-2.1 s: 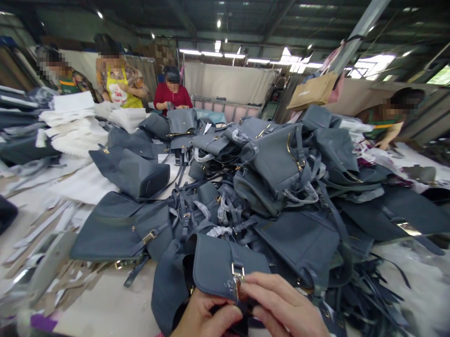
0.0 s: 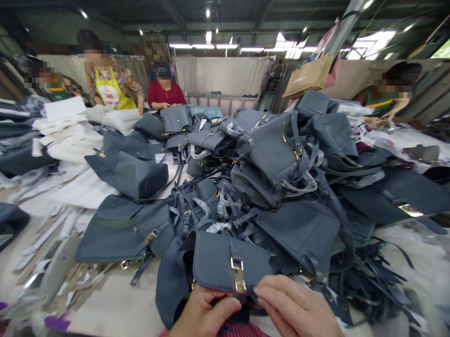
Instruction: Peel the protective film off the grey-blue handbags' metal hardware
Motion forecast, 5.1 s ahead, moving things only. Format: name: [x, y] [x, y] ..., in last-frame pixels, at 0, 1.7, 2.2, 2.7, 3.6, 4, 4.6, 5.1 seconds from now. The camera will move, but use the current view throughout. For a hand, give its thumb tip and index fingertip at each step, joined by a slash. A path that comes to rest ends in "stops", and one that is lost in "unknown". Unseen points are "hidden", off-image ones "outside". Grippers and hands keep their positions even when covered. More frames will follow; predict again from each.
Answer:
grey-blue flap handbag with gold clasp: [221, 273] hidden [213, 285] [213, 270] [210, 243] [213, 235] [212, 235] [210, 238]

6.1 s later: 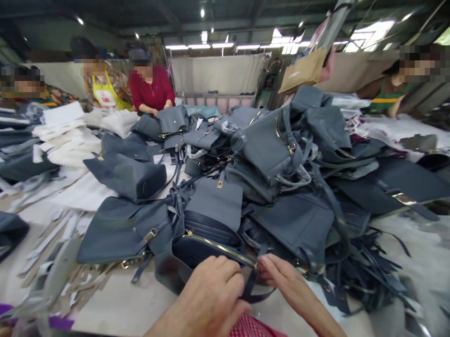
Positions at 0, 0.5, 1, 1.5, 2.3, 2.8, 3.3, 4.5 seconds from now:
grey-blue flap handbag with gold clasp: [210, 239] [205, 236] [205, 240] [202, 243] [203, 243] [204, 246] [212, 226] [199, 275]
left hand: [245, 302]/[243, 292] [245, 265]/[250, 273] [245, 269]/[245, 275] [243, 271]/[243, 278] [241, 266]/[240, 270] [245, 275]/[243, 274] [182, 248]/[190, 252] [205, 240]/[208, 234]

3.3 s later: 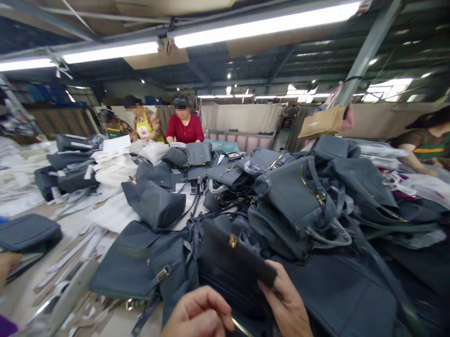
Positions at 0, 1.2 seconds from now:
grey-blue flap handbag with gold clasp: [233, 276] outside
left hand: [205, 299]/[210, 306] [228, 294]/[230, 287]
right hand: [259, 282]/[253, 276] [244, 306]/[238, 284]

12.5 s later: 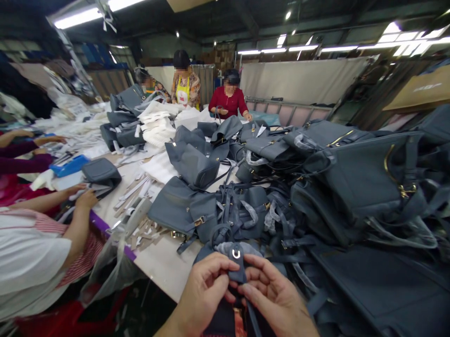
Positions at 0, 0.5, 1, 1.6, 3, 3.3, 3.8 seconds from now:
grey-blue flap handbag with gold clasp: [225, 300] [228, 297] [226, 295] [228, 296] [227, 296] [230, 293] [241, 286]
left hand: [235, 277]/[240, 276] [237, 291]/[232, 292] [232, 294]/[229, 289] [231, 289]/[233, 285] [229, 299]/[226, 295] [225, 280]/[234, 287] [222, 263]/[222, 274]
right hand: [241, 286]/[241, 260] [236, 293]/[238, 258] [232, 279]/[233, 253] [238, 283]/[237, 261] [233, 291]/[235, 263] [231, 288]/[237, 274] [228, 331]/[240, 328]

